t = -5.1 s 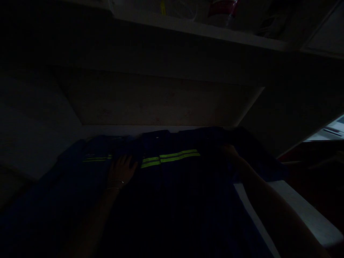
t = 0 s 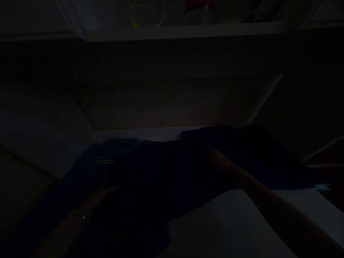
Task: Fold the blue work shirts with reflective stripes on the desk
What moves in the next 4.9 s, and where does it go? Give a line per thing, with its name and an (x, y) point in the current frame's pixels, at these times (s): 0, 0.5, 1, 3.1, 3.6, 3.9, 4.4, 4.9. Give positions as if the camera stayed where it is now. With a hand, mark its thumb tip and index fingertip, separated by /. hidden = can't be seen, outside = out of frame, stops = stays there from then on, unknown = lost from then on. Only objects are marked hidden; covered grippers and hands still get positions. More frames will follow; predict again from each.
navy work shirt with wide reflective stripes: (167, 179) (237, 151) (224, 162) (236, 156) stops
blue work shirt with thin reflective stripes: (83, 188) (83, 188) (83, 188) hidden (166, 198) (162, 198) (161, 192) (163, 186)
left hand: (117, 179)/(115, 181) (188, 149)/(184, 145) unknown
right hand: (202, 152)/(200, 151) (275, 132)/(278, 127) (259, 161)/(254, 154) unknown

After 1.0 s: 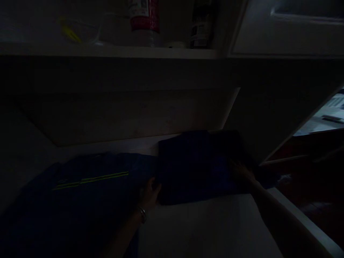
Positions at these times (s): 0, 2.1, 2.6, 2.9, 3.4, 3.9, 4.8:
blue work shirt with thin reflective stripes: (81, 211) hidden (124, 232) (122, 228) (123, 216) (130, 204) (123, 223)

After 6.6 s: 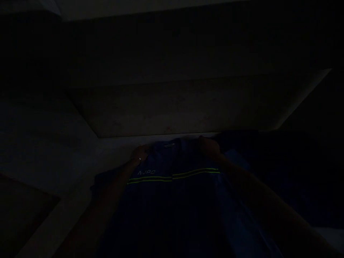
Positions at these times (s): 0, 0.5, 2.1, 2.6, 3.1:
blue work shirt with thin reflective stripes: (172, 211) (170, 240) hidden (179, 254) (180, 237)
left hand: (149, 153)/(149, 153) (144, 186)/(142, 175) unknown
right hand: (199, 142)/(199, 142) (192, 211)/(188, 195) outside (250, 203)/(242, 193) unknown

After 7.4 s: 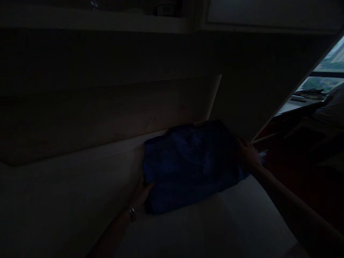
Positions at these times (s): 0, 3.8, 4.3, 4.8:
blue work shirt with thin reflective stripes: (193, 168) (184, 228) outside outside

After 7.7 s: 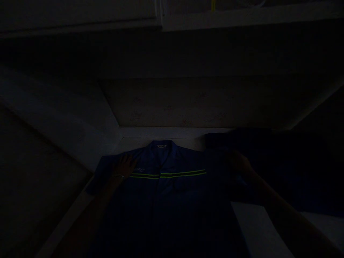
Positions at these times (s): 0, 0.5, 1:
blue work shirt with thin reflective stripes: (161, 208) (156, 179) (165, 171)
left hand: (135, 162)/(132, 156) (135, 150)/(137, 147) (179, 160)/(177, 157)
right hand: (228, 155)/(227, 156) (216, 151)/(216, 151) (274, 153)/(272, 147)

